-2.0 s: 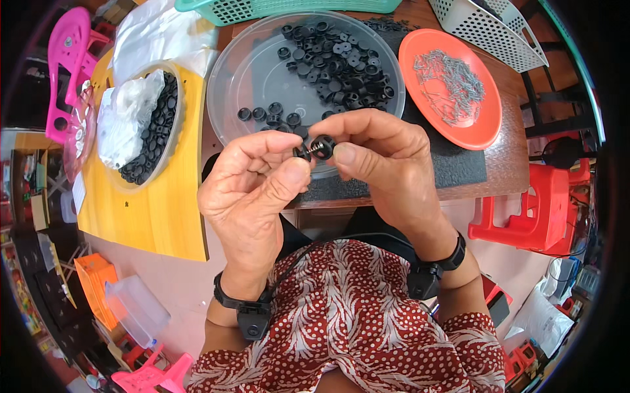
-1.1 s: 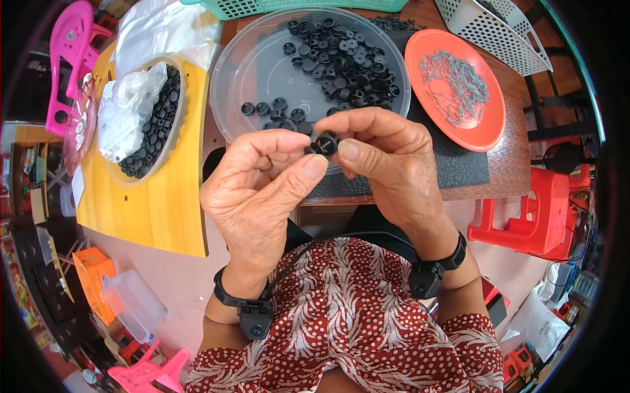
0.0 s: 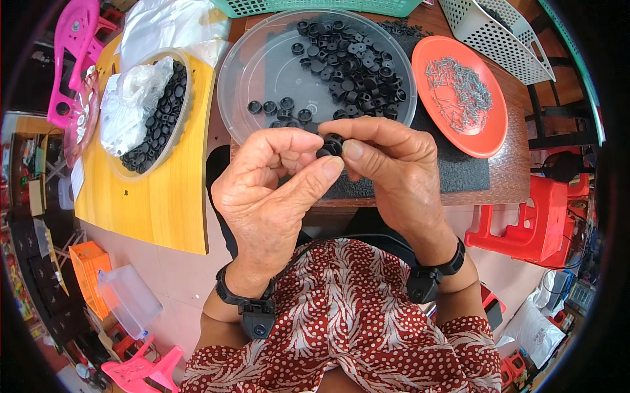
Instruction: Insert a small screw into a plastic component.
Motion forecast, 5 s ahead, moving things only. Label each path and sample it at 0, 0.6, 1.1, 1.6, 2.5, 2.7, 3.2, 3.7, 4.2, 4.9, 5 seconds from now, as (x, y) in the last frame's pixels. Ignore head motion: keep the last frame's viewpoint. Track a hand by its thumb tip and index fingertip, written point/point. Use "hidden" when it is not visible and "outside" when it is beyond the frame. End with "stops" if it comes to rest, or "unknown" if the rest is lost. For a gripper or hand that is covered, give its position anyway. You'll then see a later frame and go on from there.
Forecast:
black plastic ring housing: (333, 144) (333, 145) (334, 147) (334, 150) (341, 153) (341, 153) (346, 156) (347, 154) (347, 158) (358, 153) (361, 152)
small black plastic cap: (323, 154) (324, 157) (324, 160) (325, 162) (335, 166) (336, 166) (343, 166) (345, 162) (346, 165) hidden hidden
left hand: (331, 162)/(312, 139) (333, 167)/(311, 125) (337, 171)/(315, 144) (337, 173)/(316, 131) (343, 180)/(328, 134) (342, 179)/(331, 137) (350, 174)/(343, 148) (358, 181)/(337, 147) (363, 178)/(326, 156) (363, 165)/(345, 145) (361, 168)/(348, 145)
right hand: (345, 148)/(333, 128) (347, 148)/(343, 130) (346, 149)/(341, 135) (348, 153)/(343, 138) (355, 153)/(351, 142) (353, 156)/(353, 146) (359, 157)/(357, 145) (359, 155)/(361, 147) (365, 158)/(363, 153) (364, 163)/(364, 142) (377, 158)/(370, 139)

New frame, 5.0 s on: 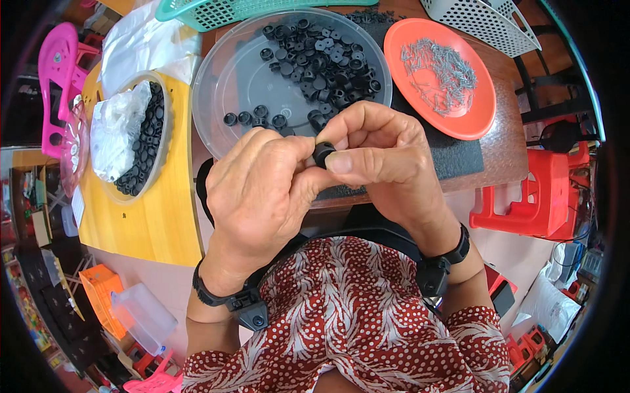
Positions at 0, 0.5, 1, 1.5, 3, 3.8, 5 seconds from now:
black plastic ring housing: (324, 153) (322, 147) (324, 140) (343, 137) hidden hidden hidden
left hand: (330, 168)/(310, 148) (332, 184)/(312, 143) (331, 180)/(314, 138) (308, 165)/(303, 128) (295, 126)/(313, 110) (309, 136)/(313, 127) (303, 127)/(306, 123)
right hand: (338, 158)/(331, 139) (340, 138)/(325, 140) (331, 144)/(325, 133) (335, 156)/(347, 122) (462, 53)/(457, 40) (467, 93)/(462, 82) (387, 130)/(377, 120)

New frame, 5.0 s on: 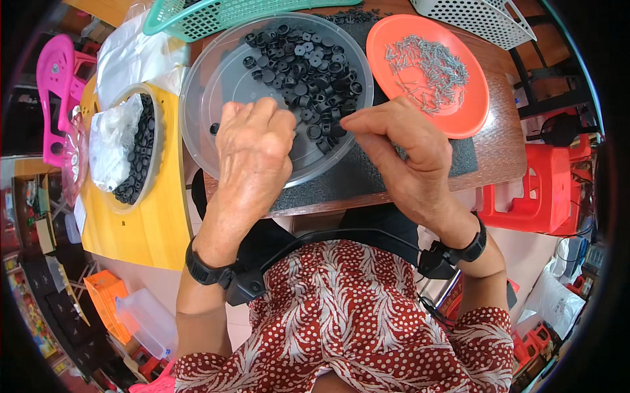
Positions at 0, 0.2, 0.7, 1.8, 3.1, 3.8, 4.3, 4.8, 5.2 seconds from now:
small black plastic cap: hidden hidden hidden (276, 150) (266, 168) (268, 171) (277, 173) stops
black plastic ring housing: hidden (290, 127) (281, 121) (296, 142) hidden hidden hidden hidden hidden
left hand: (285, 134)/(287, 130) (281, 131)/(279, 127) (274, 121)/(280, 109) (271, 158)/(274, 130) (258, 174)/(258, 154) (262, 174)/(264, 153) (265, 186)/(274, 155) stops
right hand: (367, 134)/(355, 124) (348, 135)/(338, 123) (305, 127)/(304, 118) (322, 149)/(315, 134) (420, 96)/(417, 88) (429, 86)/(425, 78) (322, 163)/(322, 139) (311, 182)/(316, 171) (313, 185)/(313, 172)

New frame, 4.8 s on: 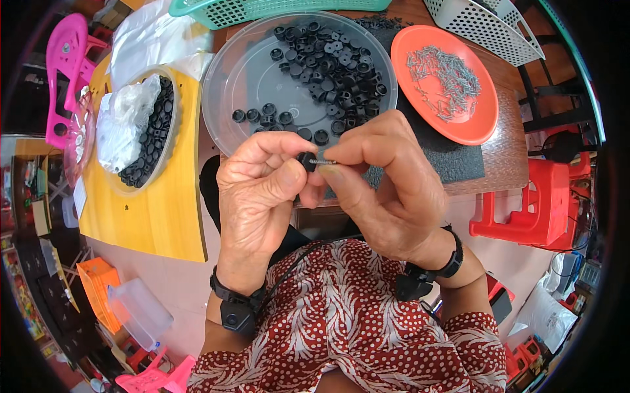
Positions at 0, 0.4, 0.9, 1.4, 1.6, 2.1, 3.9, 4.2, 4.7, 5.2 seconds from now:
small black plastic cap: (307, 161) (305, 163) (304, 167) (308, 169) (307, 168) (307, 179) (284, 156) (280, 155) (290, 158) (301, 159)
black plastic ring housing: hidden hidden hidden hidden hidden hidden (306, 143) (309, 149) (322, 147) (323, 151)
small metal spring: (322, 162) (324, 169) (322, 171) (325, 171) (324, 170) (318, 180) (296, 152) (289, 152) (299, 157) (314, 157)
left hand: (295, 168)/(302, 142) (293, 166)/(300, 141) (291, 172)/(298, 145) (293, 172)/(301, 147) (294, 173)/(301, 148) (304, 189)/(300, 161) (280, 162)/(272, 143) (270, 162)/(269, 140) (277, 163)/(281, 147) (300, 171)/(287, 143)
right hand: (333, 171)/(343, 159) (334, 174)/(339, 160) (335, 176)/(340, 167) (338, 176)/(343, 166) (338, 176)/(344, 167) (327, 184)/(334, 173) (322, 154)/(320, 136) (318, 163)/(320, 138) (331, 161)/(331, 133) (340, 159)/(329, 129)

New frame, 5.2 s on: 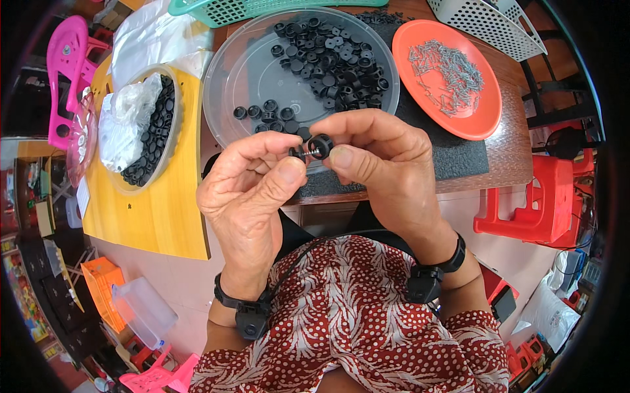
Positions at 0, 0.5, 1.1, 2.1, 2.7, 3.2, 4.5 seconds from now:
small black plastic cap: (297, 154) (301, 152) (307, 156) (312, 165) (319, 167) (324, 171) (330, 178)
black plastic ring housing: (320, 146) (320, 147) (322, 148) (321, 154) (326, 158) (330, 161) (332, 166)
left hand: (296, 166)/(284, 139) (307, 162)/(291, 141) (318, 168)/(297, 146) (323, 177)/(304, 137) (333, 182)/(316, 140) (336, 182)/(319, 144) (351, 195)/(318, 154)
right hand: (336, 154)/(325, 125) (334, 154)/(324, 129) (335, 155)/(323, 128) (336, 159)/(332, 142) (338, 162)/(335, 145) (345, 165)/(344, 150) (338, 177)/(345, 160)

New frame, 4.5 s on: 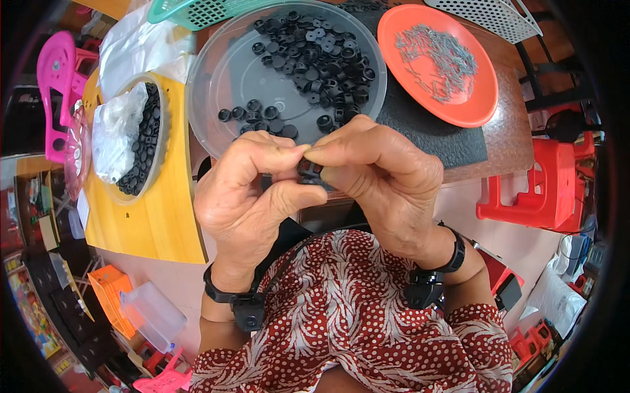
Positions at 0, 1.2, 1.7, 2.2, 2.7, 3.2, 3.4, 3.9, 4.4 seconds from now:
small black plastic cap: (308, 180) (316, 184) (318, 183) (323, 170) hidden hidden hidden hidden hidden
black plastic ring housing: (310, 168) (321, 173) (320, 170) (322, 162) (391, 88) hidden hidden hidden hidden
left hand: (331, 196)/(295, 156) (335, 199)/(308, 157) (341, 192)/(302, 161) (335, 171)/(304, 155) (319, 159)/(294, 125) (254, 143)/(251, 133) (245, 129)/(238, 113) (290, 125)/(289, 106) (311, 107)/(309, 94)
right hand: (317, 179)/(323, 160) (338, 178)/(341, 161) (321, 211)/(325, 155) (323, 193)/(336, 166) (388, 101)/(388, 79) outside unknown

